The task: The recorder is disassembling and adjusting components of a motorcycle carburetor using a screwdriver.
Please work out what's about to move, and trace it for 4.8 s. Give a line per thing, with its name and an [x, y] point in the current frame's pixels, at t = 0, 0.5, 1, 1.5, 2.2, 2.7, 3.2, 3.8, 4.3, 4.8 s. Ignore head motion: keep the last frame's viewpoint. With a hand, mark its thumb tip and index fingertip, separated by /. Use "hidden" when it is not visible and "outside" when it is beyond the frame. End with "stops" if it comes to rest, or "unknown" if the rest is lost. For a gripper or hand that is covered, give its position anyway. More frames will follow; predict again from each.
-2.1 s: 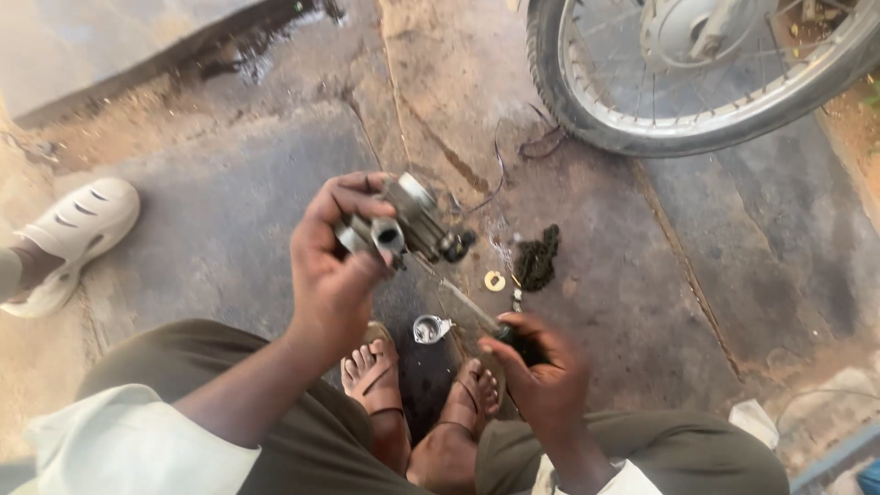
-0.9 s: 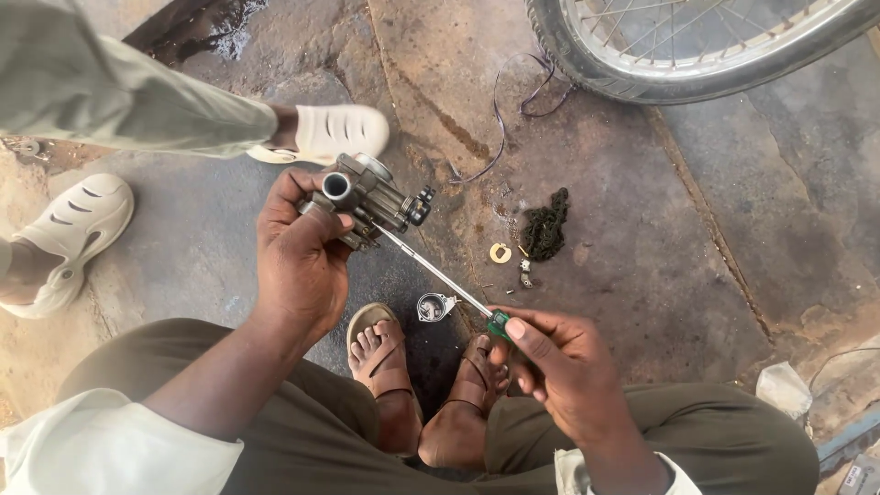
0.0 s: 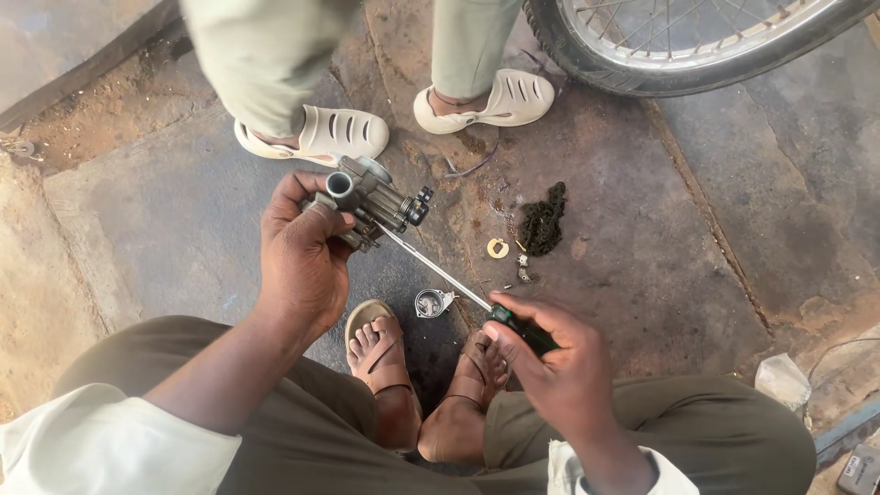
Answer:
metal carburetor body: [367, 201] [362, 202] [357, 200] [359, 200] [394, 230] [379, 220] [374, 226] [377, 224] [371, 210] [372, 228]
left hand: [343, 215]/[332, 187] [358, 212]/[330, 187] [353, 208]/[326, 182] [356, 207]/[327, 182] [413, 256]/[376, 233] [401, 247]/[365, 229] [404, 255]/[363, 230] [404, 256]/[363, 232] [372, 235]/[348, 206] [384, 249]/[353, 227]
right hand: [491, 329]/[495, 300] [521, 323]/[496, 308] [493, 339]/[499, 308] [487, 337]/[493, 308] [505, 334]/[487, 306] [525, 302]/[498, 310] [512, 327]/[505, 307] [505, 333]/[499, 309] [511, 332]/[504, 316] [492, 322]/[489, 302]

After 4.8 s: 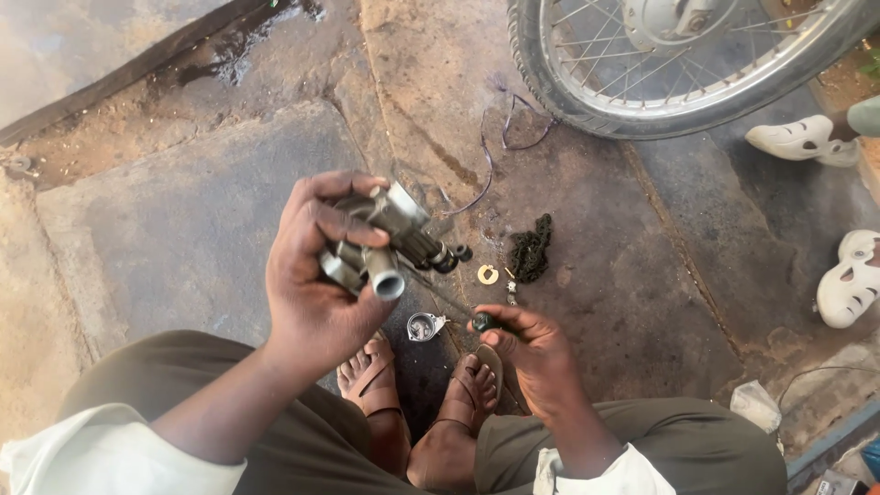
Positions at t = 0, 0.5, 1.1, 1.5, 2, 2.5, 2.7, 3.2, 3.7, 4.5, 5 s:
metal carburetor body: [386, 241] [375, 233] [375, 230] [362, 220] [379, 224] [401, 236] [401, 248] [398, 246] [401, 247] [376, 223] [379, 226]
green-handled screwdriver: [454, 304] [458, 321] [460, 326] [453, 315] [447, 312] [489, 315] [494, 325] [481, 332] [472, 333] [475, 309] [471, 317]
left hand: [396, 260]/[369, 238] [384, 257]/[357, 232] [378, 247]/[355, 226] [360, 239]/[336, 212] [337, 220]/[339, 207] [419, 270]/[384, 243] [424, 272]/[390, 252] [424, 266]/[386, 246] [425, 270]/[387, 250] [363, 232]/[349, 213] [363, 233]/[352, 218]
right hand: [488, 337]/[485, 318] [498, 347]/[481, 349] [476, 363]/[485, 342] [478, 355]/[486, 336] [480, 346]/[480, 335] [500, 340]/[521, 327] [503, 345]/[519, 333] [490, 356]/[493, 330] [505, 354]/[476, 360] [504, 348]/[508, 326] [507, 352]/[499, 332]

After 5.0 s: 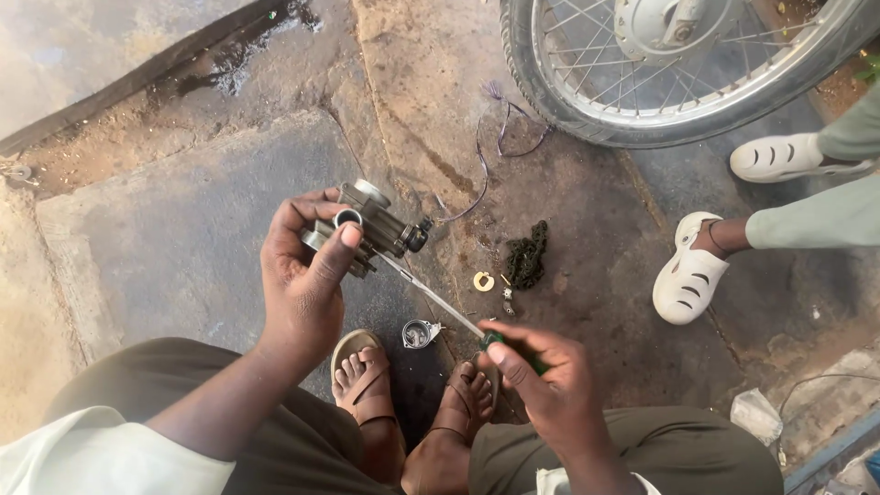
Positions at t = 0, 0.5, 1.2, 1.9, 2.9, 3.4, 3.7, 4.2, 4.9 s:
metal carburetor body: [366, 227] [387, 285] [410, 325] [417, 326] [408, 320] [379, 322] [391, 312] [413, 329] [446, 332]
green-handled screwdriver: [461, 318] [513, 312] [541, 234] [521, 258] [505, 255] [526, 176] [533, 304] [495, 387] [544, 337]
small brass jet tube: [506, 281] [506, 281] [506, 281] [506, 281] [500, 220] [497, 188] [454, 306] [458, 357] [493, 353]
left hand: [349, 234]/[339, 219] [383, 265]/[373, 256] [395, 299]/[422, 302] [393, 306]/[419, 306] [384, 297]/[413, 303] [356, 310]/[392, 307] [365, 303]/[399, 299] [388, 336]/[399, 303] [429, 330]/[431, 311]
right hand: [496, 353]/[488, 332] [539, 350]/[538, 333] [533, 253]/[527, 255] [517, 279]/[521, 276] [512, 273]/[519, 272] [507, 192]/[503, 187] [470, 310]/[470, 302] [468, 367]/[472, 347] [496, 358]/[501, 343]

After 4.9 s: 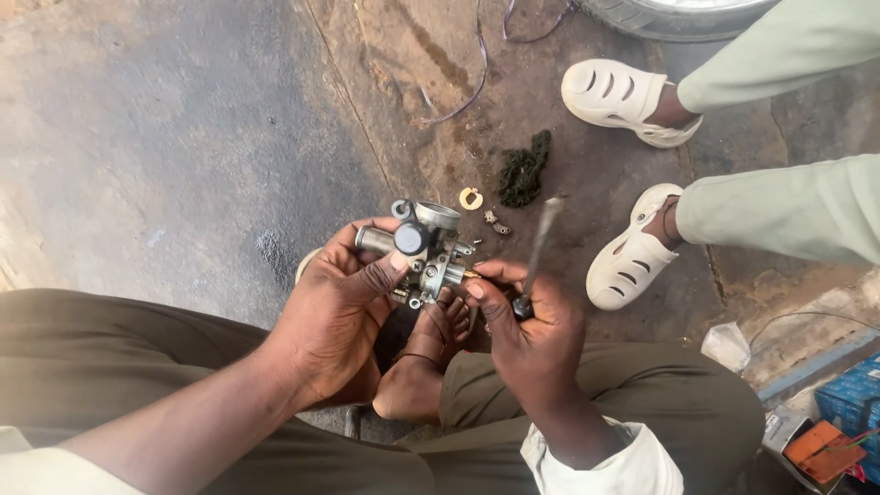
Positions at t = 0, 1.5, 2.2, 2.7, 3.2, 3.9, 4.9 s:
metal carburetor body: [419, 253] [395, 257] [405, 261] [408, 267] [420, 272] [432, 281] [405, 262]
green-handled screwdriver: [533, 264] [466, 336] [480, 322] [523, 267] [513, 265] [506, 260] [509, 324]
small brass jet tube: [472, 275] [434, 294] [444, 294] [450, 298] hidden hidden [444, 304]
left hand: [399, 251]/[402, 227] [377, 264]/[394, 239] [388, 274]/[373, 226] [400, 293]/[371, 229] [409, 310]/[379, 235] [432, 317]/[399, 246] [380, 275]/[393, 221]
right hand: [476, 285]/[484, 268] [443, 307]/[453, 282] [450, 303]/[460, 283] [479, 291]/[463, 291] [466, 300]/[461, 297] [457, 310]/[458, 298] [454, 319]/[469, 289]

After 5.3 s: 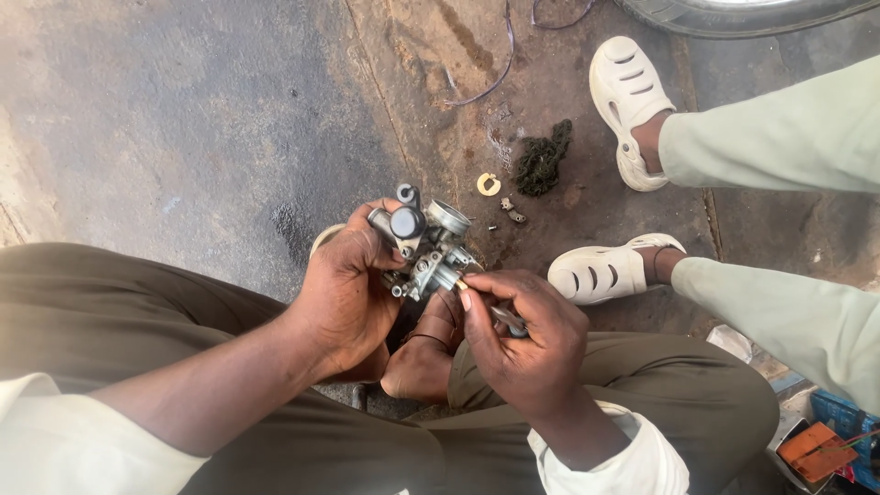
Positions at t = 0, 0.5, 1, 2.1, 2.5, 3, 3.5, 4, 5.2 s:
metal carburetor body: [424, 247] [416, 241] [424, 245] [439, 224] [407, 183] [300, 114] [284, 107] [320, 112] [329, 114]
green-handled screwdriver: [509, 322] [430, 319] [435, 310] [429, 287] [571, 246] [450, 247] [429, 241] [412, 270] [396, 281]
small brass jet tube: [461, 286] [456, 279] hidden hidden [425, 237] [337, 166] [332, 156] [362, 159] [369, 164]
left hand: [391, 257]/[408, 208] [387, 253]/[403, 206] [395, 258]/[402, 204] [430, 232]/[435, 178] [370, 172]/[420, 155] [263, 91]/[312, 83] [250, 96]/[293, 86] [285, 105]/[339, 102] [286, 106]/[345, 108]
right hand: [468, 289]/[475, 275] [463, 294]/[472, 271] [460, 286]/[471, 277] [467, 271]/[476, 254] [509, 257]/[516, 242] [474, 306]/[484, 255] [474, 305]/[473, 262] [457, 319]/[430, 296] [449, 334]/[444, 306]

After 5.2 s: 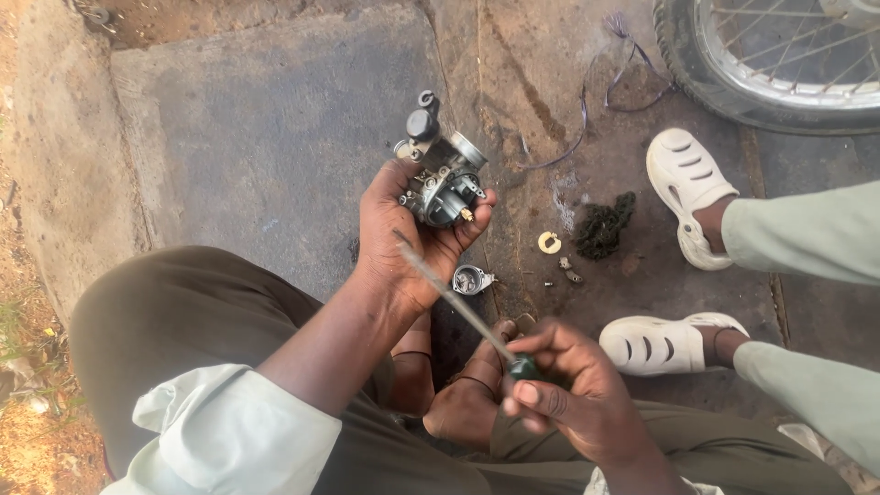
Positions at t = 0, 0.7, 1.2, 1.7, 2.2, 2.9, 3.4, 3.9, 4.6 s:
metal carburetor body: [440, 170] [442, 188] [467, 215] [469, 211] [460, 213] [461, 231] [418, 208] [446, 223] [284, 136]
green-handled screwdriver: [474, 320] [679, 225] [589, 210] [543, 233] [435, 287] [559, 251] [585, 216] [550, 243] [510, 273]
small brass jet tube: [466, 214] [467, 227] [484, 249] [484, 245] [482, 259] [478, 286] [445, 257] [470, 284] [338, 193]
dark green rag: [602, 227] [602, 227] [604, 205] [523, 272] [450, 310] [530, 254] [516, 211] [520, 215] [415, 140]
left hand: [409, 162]/[452, 166] [423, 177]/[454, 181] [451, 189]/[466, 201] [452, 193]/[456, 201] [438, 199]/[444, 202] [435, 203]/[500, 203] [388, 188]/[456, 181] [394, 188]/[474, 188] [239, 129]/[316, 102]
right hand: [521, 378]/[515, 351] [630, 252]/[637, 253] [601, 233]/[599, 222] [542, 235]/[535, 213] [446, 305]/[445, 284] [580, 254]/[541, 256] [568, 255]/[556, 232] [514, 272]/[508, 271] [510, 273]/[495, 265]

